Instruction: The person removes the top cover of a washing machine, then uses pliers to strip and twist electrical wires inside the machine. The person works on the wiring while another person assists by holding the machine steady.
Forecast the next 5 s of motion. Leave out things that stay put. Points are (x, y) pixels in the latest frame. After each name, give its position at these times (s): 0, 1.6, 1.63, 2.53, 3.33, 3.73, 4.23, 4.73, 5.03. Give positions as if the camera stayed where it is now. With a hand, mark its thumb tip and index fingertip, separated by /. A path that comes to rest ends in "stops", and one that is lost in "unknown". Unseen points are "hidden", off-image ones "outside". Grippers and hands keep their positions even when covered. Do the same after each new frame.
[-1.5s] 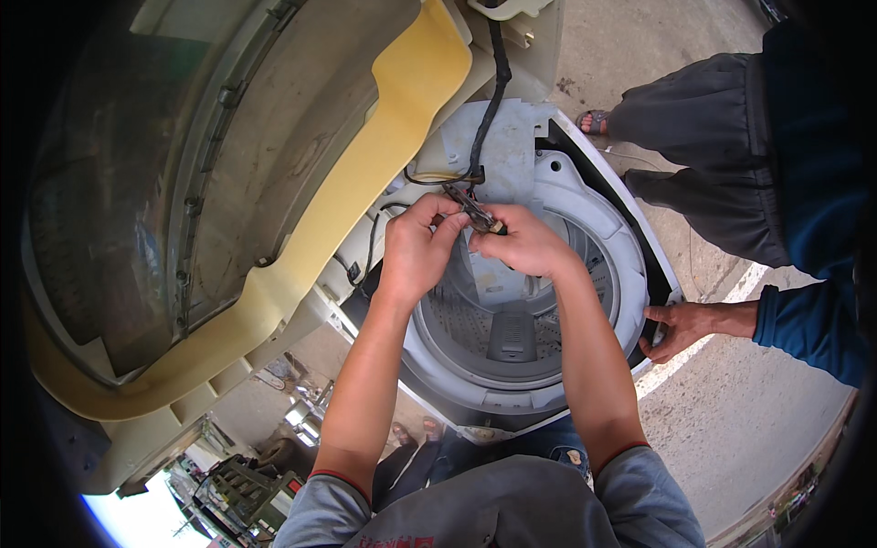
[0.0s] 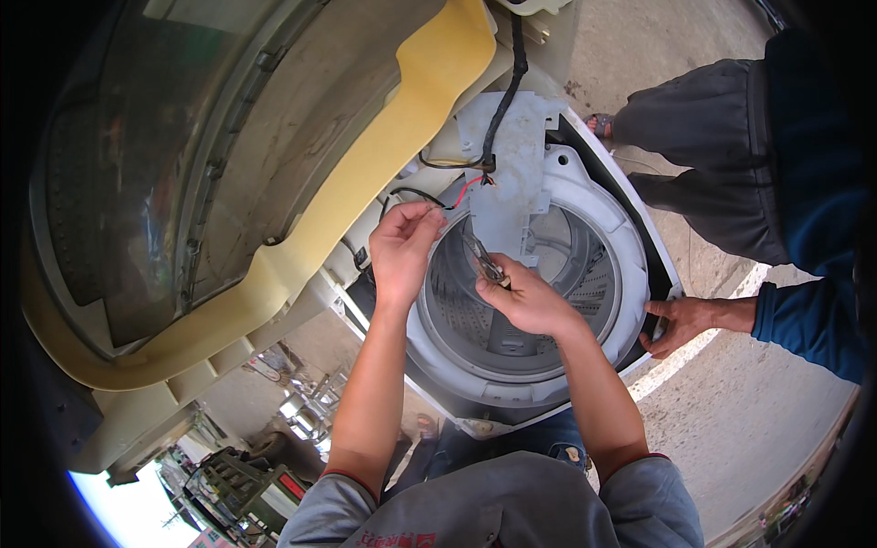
metal wire-stripping pliers: (488, 264) (453, 254) (453, 261) (544, 284) (541, 210) (502, 197) (523, 183) (541, 251) (510, 221)
thin red wire: (466, 189) (467, 189) (467, 189) (467, 189) (467, 187) (473, 186) (480, 184) stops
left hand: (435, 212)/(434, 208) (407, 252)/(415, 250) (397, 269)/(405, 268) (456, 241)/(445, 208) (461, 204)/(454, 194) (463, 212)/(466, 193) (473, 200)/(471, 183) (475, 206)/(472, 194) (469, 209)/(469, 197)
right hand: (476, 281)/(476, 261) (446, 277)/(445, 267) (449, 287)/(448, 272) (512, 304)/(513, 283) (500, 223)/(515, 198) (474, 199)/(489, 174) (497, 194)/(510, 165) (518, 271)/(534, 236) (515, 252)/(531, 210)

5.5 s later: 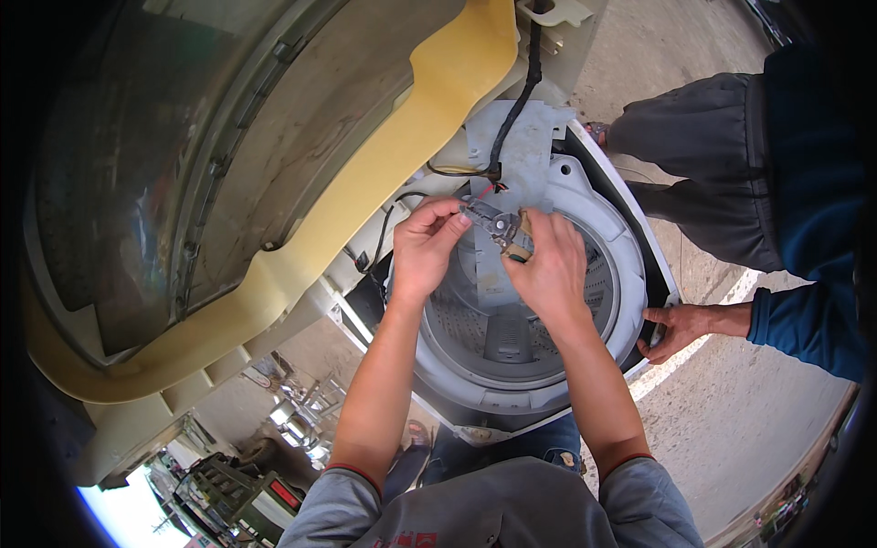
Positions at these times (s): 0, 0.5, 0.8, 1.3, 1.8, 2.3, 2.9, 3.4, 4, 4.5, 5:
metal wire-stripping pliers: (502, 226) (501, 226) (501, 226) (502, 227) (596, 245) (645, 214) (528, 186) (546, 214) (533, 211) (532, 207) (538, 212)
left hand: (466, 218)/(465, 208) (465, 217)/(465, 207) (467, 218)/(463, 209) (481, 222)/(455, 220) (490, 226)/(464, 189) (487, 193)/(484, 178) (490, 189)/(490, 182) (498, 193)/(492, 182) stops
right hand: (514, 253)/(527, 214) (512, 252)/(525, 212) (510, 254)/(524, 218) (507, 252)/(516, 231) (571, 259)/(595, 218) (611, 225)/(621, 191) (497, 197)/(511, 180) (548, 238)/(553, 198) (551, 237)/(545, 190) (555, 232)/(544, 187) (548, 242)/(540, 196)

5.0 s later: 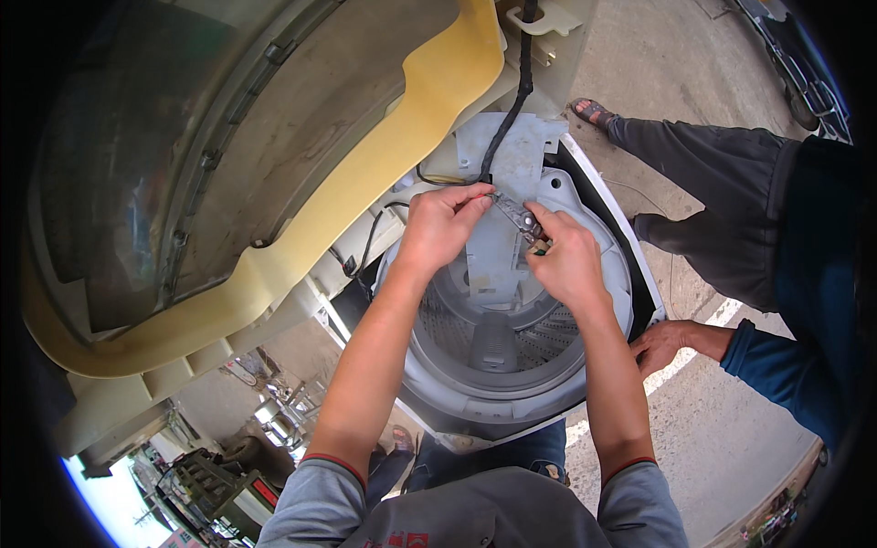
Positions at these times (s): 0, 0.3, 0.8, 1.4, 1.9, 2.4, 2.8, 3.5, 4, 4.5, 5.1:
metal wire-stripping pliers: (526, 222) (520, 225) (509, 220) (509, 222) (527, 226) (530, 222) (532, 220) (628, 304) (607, 469) (598, 433) (506, 395)
left hand: (484, 203)/(486, 190) (480, 203)/(480, 195) (478, 204)/(478, 195) (492, 213)/(485, 196) (511, 217)/(488, 196) (515, 222)/(494, 196) (513, 223)/(493, 200) (493, 250)/(476, 193) (439, 440)/(438, 422) (394, 455)/(380, 438) (393, 460)/(387, 453)
right hand: (535, 253)/(529, 206) (528, 248)/(527, 206) (523, 239)/(522, 203) (520, 247)/(519, 211) (515, 244)/(519, 213) (511, 246)/(525, 213) (514, 245)/(518, 212) (592, 337)/(618, 287) (592, 475)/(621, 458) (578, 457)/(597, 436) (463, 459)/(467, 425)

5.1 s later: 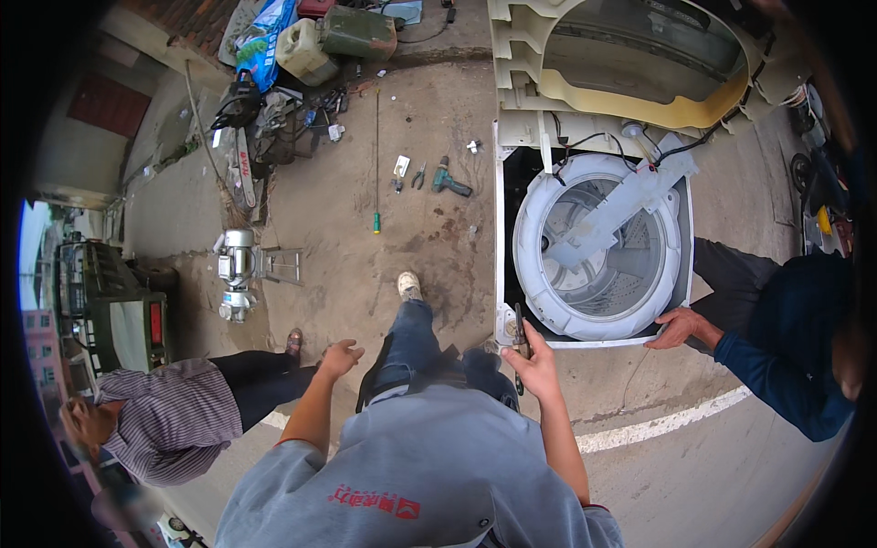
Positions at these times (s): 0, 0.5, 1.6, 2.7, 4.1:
metal wire-stripping pliers: (521, 342) (452, 297) (432, 156) (432, 156) hidden
left hand: (363, 351)/(354, 344) (319, 330)/(320, 331) (360, 266)/(451, 266) (443, 309)/(446, 311) (642, 206)/(645, 197)
right hand: (503, 350)/(522, 322) (432, 264)/(438, 266) (503, 315)/(500, 291) (578, 248)/(581, 245) (655, 205)/(642, 209)

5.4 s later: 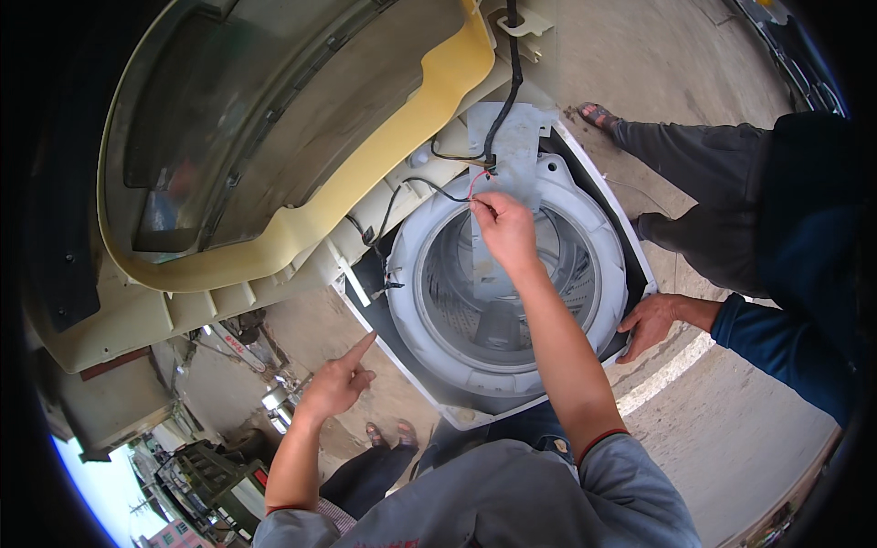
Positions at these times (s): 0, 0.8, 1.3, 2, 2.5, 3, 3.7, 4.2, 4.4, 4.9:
thin red wire: (474, 181) (474, 175) (469, 177) (470, 178) (472, 174) (473, 174) (442, 155) (464, 166) stops
left hand: (374, 372)/(375, 352) (460, 196)/(463, 177) (457, 198)/(458, 171) (459, 200)/(462, 175) (461, 197)/(465, 175) (459, 196)/(463, 176) (430, 177)/(436, 160) (445, 181)/(442, 167) (455, 192)/(455, 185) (461, 187)/(461, 176)
right hand: (474, 206)/(477, 197) (472, 210)/(466, 207) (470, 206)/(477, 198) (466, 205)/(469, 211) (491, 188)/(504, 180) (497, 185)/(480, 197) (465, 179)/(463, 187) (492, 189)/(497, 176) (514, 192)/(504, 176) (488, 180)/(482, 172)

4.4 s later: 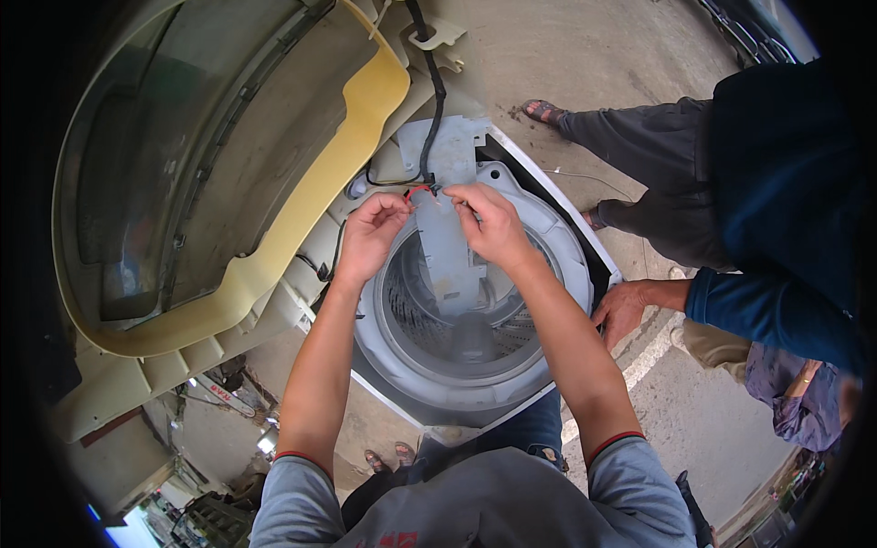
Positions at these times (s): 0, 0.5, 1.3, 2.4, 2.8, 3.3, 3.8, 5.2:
left hand: (405, 214)/(403, 208) (410, 209)/(408, 197) (412, 209)/(410, 198) (408, 202)/(413, 194) (415, 200)/(420, 196) (416, 205)/(414, 194) (416, 208)/(416, 201) (411, 205)/(412, 206)
right hand: (463, 206)/(450, 192) (435, 198)/(429, 191) (422, 194)/(421, 188) (427, 198)/(423, 190) (427, 199)/(424, 193) (429, 199)/(426, 194) (427, 203)/(425, 197) (424, 209)/(429, 207)

